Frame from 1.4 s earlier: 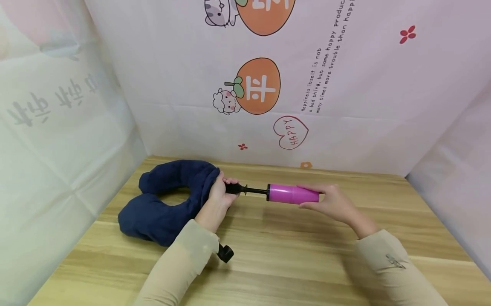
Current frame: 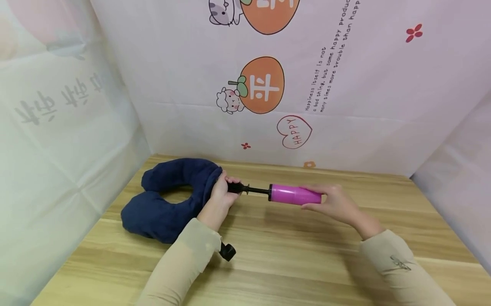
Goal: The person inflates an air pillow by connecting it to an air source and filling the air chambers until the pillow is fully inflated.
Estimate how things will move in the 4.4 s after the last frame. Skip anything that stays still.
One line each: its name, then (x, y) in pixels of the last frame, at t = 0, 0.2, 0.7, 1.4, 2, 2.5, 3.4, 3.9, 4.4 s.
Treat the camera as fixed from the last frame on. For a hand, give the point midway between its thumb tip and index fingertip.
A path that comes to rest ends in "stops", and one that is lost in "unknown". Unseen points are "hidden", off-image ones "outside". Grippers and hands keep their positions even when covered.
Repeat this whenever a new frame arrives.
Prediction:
right hand: (306, 198) (314, 198) (306, 198) (304, 198) (304, 195) (307, 193) (301, 193) (296, 194) (312, 193)

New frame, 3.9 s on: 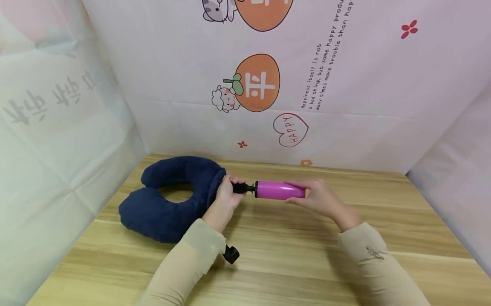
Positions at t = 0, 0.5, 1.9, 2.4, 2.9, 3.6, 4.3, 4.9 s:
pink and black hand air pump: (270, 190) (284, 188) (281, 191) (273, 190) (271, 193) (284, 192) (291, 193) (269, 193)
right hand: (293, 192) (309, 191) (307, 193) (297, 193) (295, 195) (309, 195) (321, 197) (290, 197)

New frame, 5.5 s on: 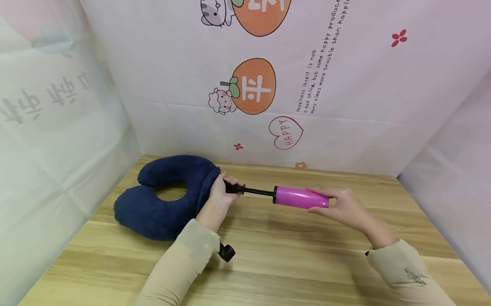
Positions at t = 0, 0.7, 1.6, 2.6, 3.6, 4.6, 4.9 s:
pink and black hand air pump: (283, 196) (285, 194) (271, 192) (260, 191) (282, 193) (269, 192) (272, 190)
right hand: (312, 200) (316, 198) (296, 195) (280, 195) (310, 195) (292, 197) (295, 195)

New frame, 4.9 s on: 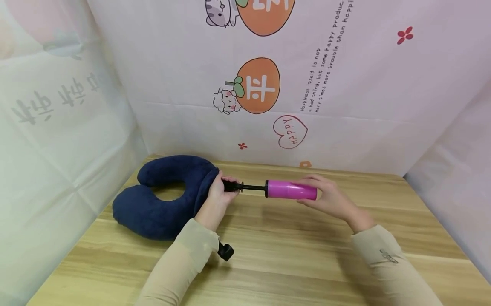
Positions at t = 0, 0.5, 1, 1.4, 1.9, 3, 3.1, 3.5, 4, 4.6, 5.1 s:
pink and black hand air pump: (276, 189) (268, 189) (284, 188) (286, 190) (267, 188) (285, 188) (283, 188) (261, 192) (273, 190) (283, 190) (269, 194)
right hand: (299, 194) (287, 193) (311, 192) (315, 193) (288, 192) (313, 191) (312, 191) (279, 195) (295, 194) (309, 191) (288, 199)

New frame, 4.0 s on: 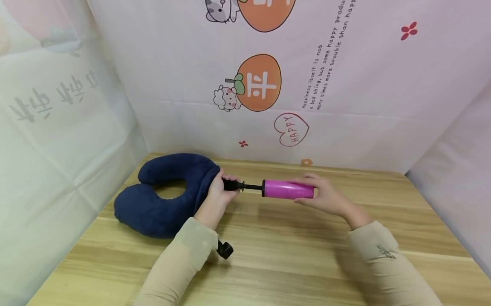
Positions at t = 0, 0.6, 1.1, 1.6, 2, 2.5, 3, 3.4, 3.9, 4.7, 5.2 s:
pink and black hand air pump: (274, 189) (284, 188) (270, 193) (288, 188) (285, 190) (274, 192) (293, 190) (276, 190) (281, 190) (279, 188) (274, 186)
left hand: (226, 173) (223, 173) (226, 175) (225, 173) (227, 174) (236, 175) (232, 173) (238, 176) (233, 173) stops
right hand: (296, 192) (311, 190) (289, 197) (313, 192) (308, 193) (293, 196) (318, 193) (297, 194) (303, 194) (301, 190) (296, 189)

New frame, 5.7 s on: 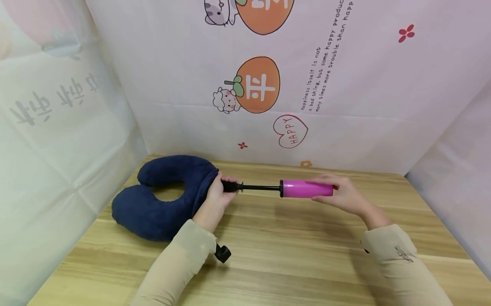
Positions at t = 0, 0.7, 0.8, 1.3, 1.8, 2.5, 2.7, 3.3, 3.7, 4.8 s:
pink and black hand air pump: (288, 189) (270, 189) (273, 189) (288, 188) (264, 188) (283, 188) (287, 188) (262, 185) (261, 189) (261, 192)
right hand: (315, 190) (290, 193) (295, 193) (314, 191) (283, 192) (311, 191) (315, 191) (280, 189) (277, 191) (257, 197)

